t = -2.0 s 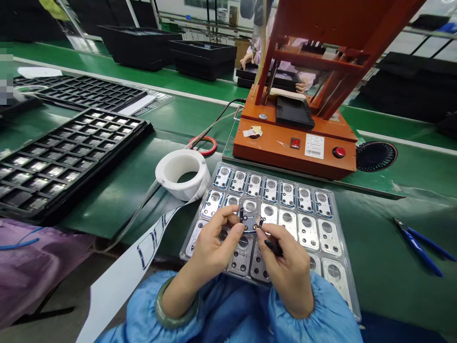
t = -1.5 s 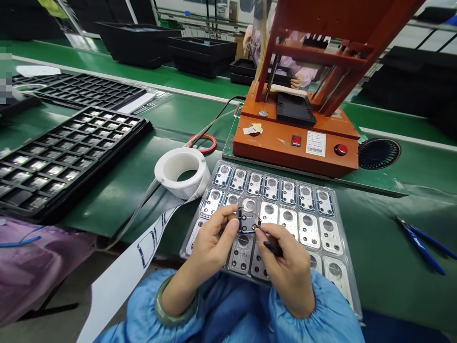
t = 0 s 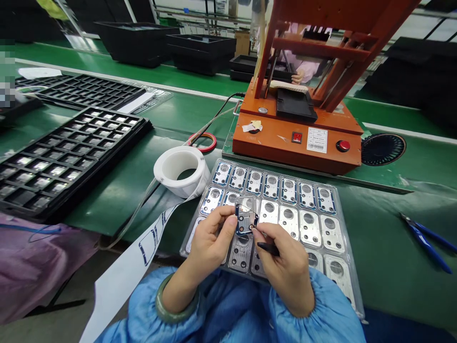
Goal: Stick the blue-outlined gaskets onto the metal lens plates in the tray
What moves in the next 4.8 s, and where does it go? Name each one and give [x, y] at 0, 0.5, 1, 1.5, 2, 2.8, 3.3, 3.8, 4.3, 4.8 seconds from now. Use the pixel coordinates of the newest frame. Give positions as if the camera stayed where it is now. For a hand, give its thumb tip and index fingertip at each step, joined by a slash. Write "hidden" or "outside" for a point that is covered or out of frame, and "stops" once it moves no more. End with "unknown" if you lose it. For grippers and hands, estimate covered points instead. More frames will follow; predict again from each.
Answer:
metal lens plate with blue gasket: [246, 217] [243, 221] [238, 224] [235, 227] [234, 228] [236, 230] [235, 230] [239, 239] [242, 251] [245, 260]
black tweezers: [266, 247] [263, 253] [258, 256] [257, 259] [255, 264] [254, 272] [266, 254] [265, 251] [276, 245] [276, 242]
left hand: [235, 217]/[238, 217] [232, 218]/[232, 225] [230, 218]/[234, 217] [227, 217]/[231, 226] [223, 216]/[227, 229] [225, 216]/[228, 232] [224, 215]/[228, 231] [232, 219]/[233, 238] [238, 226]/[232, 249] [243, 232]/[232, 255]
right hand: [258, 234]/[253, 231] [255, 239]/[249, 237] [252, 242]/[244, 238] [250, 245]/[243, 243] [247, 250]/[239, 247] [246, 253]/[242, 243] [253, 240]/[246, 238] [249, 243]/[248, 255] [256, 236]/[254, 248] [256, 234]/[258, 254]

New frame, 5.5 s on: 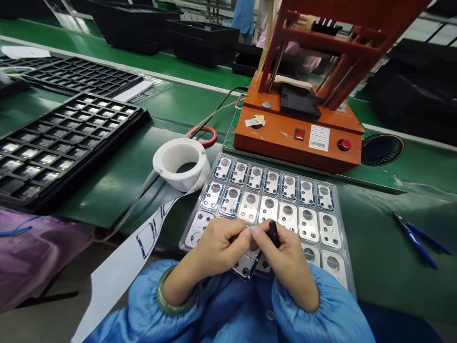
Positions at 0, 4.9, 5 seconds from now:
metal lens plate with blue gasket: [247, 261] hidden [243, 222]
black tweezers: [273, 233] hidden [266, 250]

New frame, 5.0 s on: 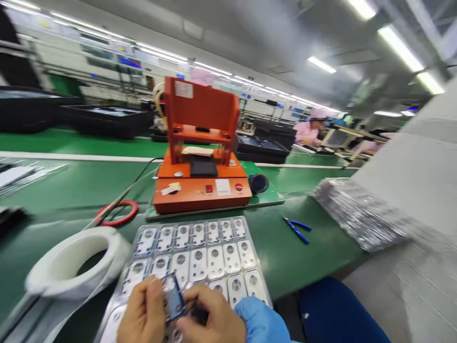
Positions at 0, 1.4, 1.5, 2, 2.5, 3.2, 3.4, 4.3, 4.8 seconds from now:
metal lens plate with blue gasket: [173, 297] [181, 271] stops
black tweezers: [198, 313] [204, 316] [204, 318] [204, 318] [205, 322] [206, 321] [206, 322] [199, 329] [194, 336]
white gasket backing strip: [46, 319] [46, 319] [46, 319] [46, 319] [46, 319] outside outside outside outside
left hand: [162, 283]/[161, 291] [181, 274]/[172, 260] [184, 287]/[180, 268] [175, 307]/[182, 279] outside outside outside outside outside
right hand: [175, 336]/[175, 308] [192, 312]/[184, 313] [192, 312]/[183, 315] [191, 312]/[183, 312] [188, 321]/[187, 316] [190, 321]/[188, 315] [189, 322]/[189, 315] [186, 328]/[185, 318] [182, 332]/[181, 322]

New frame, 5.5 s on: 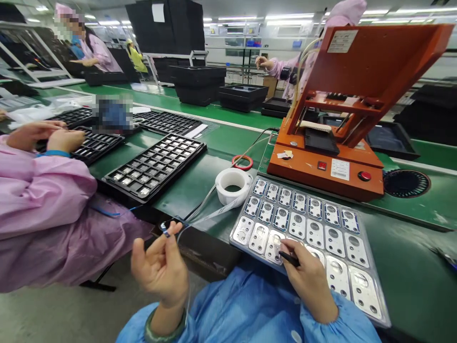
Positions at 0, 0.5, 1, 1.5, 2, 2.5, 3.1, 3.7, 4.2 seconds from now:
black tweezers: [288, 257] [287, 258] [241, 243] [227, 243] [306, 251] [352, 274] [362, 259] [321, 232] [318, 233]
blue-outlined gasket: [172, 225] [186, 218] [188, 221] [183, 222] [271, 240] [307, 244] [325, 235] [300, 222] [299, 220]
white gasket backing strip: [201, 221] [208, 226] [209, 229] [200, 246] [213, 234] stops
left hand: [178, 236]/[137, 239] [185, 229]/[147, 225] [186, 233]/[152, 228] [180, 235]/[136, 232] [261, 242]/[242, 217] [284, 249]/[275, 220] [314, 234]/[310, 239] [293, 221]/[293, 226] [293, 222]/[292, 226]
right hand: [285, 249]/[280, 244] [284, 251]/[278, 244] [241, 240]/[234, 218] [228, 239]/[217, 226] [284, 245]/[279, 240] [327, 256]/[327, 263] [333, 246]/[331, 254] [309, 226]/[308, 233] [306, 227]/[305, 234]

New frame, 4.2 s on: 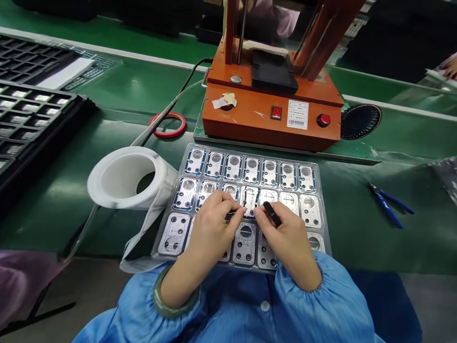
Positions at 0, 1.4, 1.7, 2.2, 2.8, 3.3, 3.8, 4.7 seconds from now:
metal lens plate: [249, 200] [249, 200] [249, 200] [249, 200] [249, 200] [249, 200] [249, 200] [260, 200]
black tweezers: [271, 213] [270, 215] [270, 217] [268, 216] [268, 215] [266, 214] [260, 214] [283, 233]
blue-outlined gasket: [249, 202] [250, 203] [250, 203] [250, 203] [251, 204] [250, 203] [249, 203] [260, 207]
left hand: [241, 207]/[242, 211] [241, 208]/[241, 210] [241, 209]/[241, 210] [241, 209]/[241, 211] [241, 210]/[240, 211] [241, 209]/[240, 212] [240, 209]/[240, 212] [240, 212]/[246, 197]
right hand: [257, 210]/[257, 217] [256, 211]/[255, 215] [257, 212]/[255, 216] [257, 214]/[257, 216] [258, 213]/[258, 218] [258, 213]/[258, 218] [256, 214]/[256, 217] [268, 223]/[267, 223]

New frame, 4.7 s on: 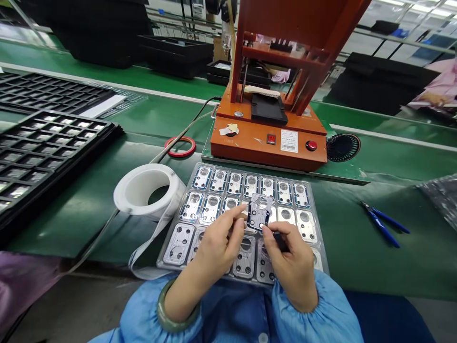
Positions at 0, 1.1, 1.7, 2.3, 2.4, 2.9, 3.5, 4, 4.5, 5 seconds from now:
metal lens plate: [259, 212] [253, 216] [242, 216] [239, 220] [240, 222] [242, 232] [235, 238] [234, 240] [234, 244] [233, 245]
black tweezers: [279, 241] [271, 239] [262, 244] [261, 248] [260, 248] [268, 258] [259, 262] [258, 263] [260, 265] [264, 257]
blue-outlined gasket: [258, 217] [253, 217] [241, 219] [239, 221] [239, 224] [242, 235] [235, 241] [234, 243] [235, 247] [234, 248]
left hand: [241, 222]/[247, 208] [241, 224]/[243, 207] [238, 220]/[230, 204] [230, 220]/[229, 211] [233, 221]/[234, 213] [232, 231]/[239, 233] [226, 226]/[232, 236] [224, 226]/[230, 238] [222, 226]/[226, 243] [220, 225]/[222, 244]
right hand: [266, 232]/[265, 232] [259, 233]/[259, 231] [254, 236]/[252, 233] [255, 240]/[251, 235] [254, 241]/[250, 237] [253, 247]/[252, 252] [248, 255]/[246, 257] [247, 257]/[244, 257] [249, 259]/[246, 263] [252, 253]/[247, 244]

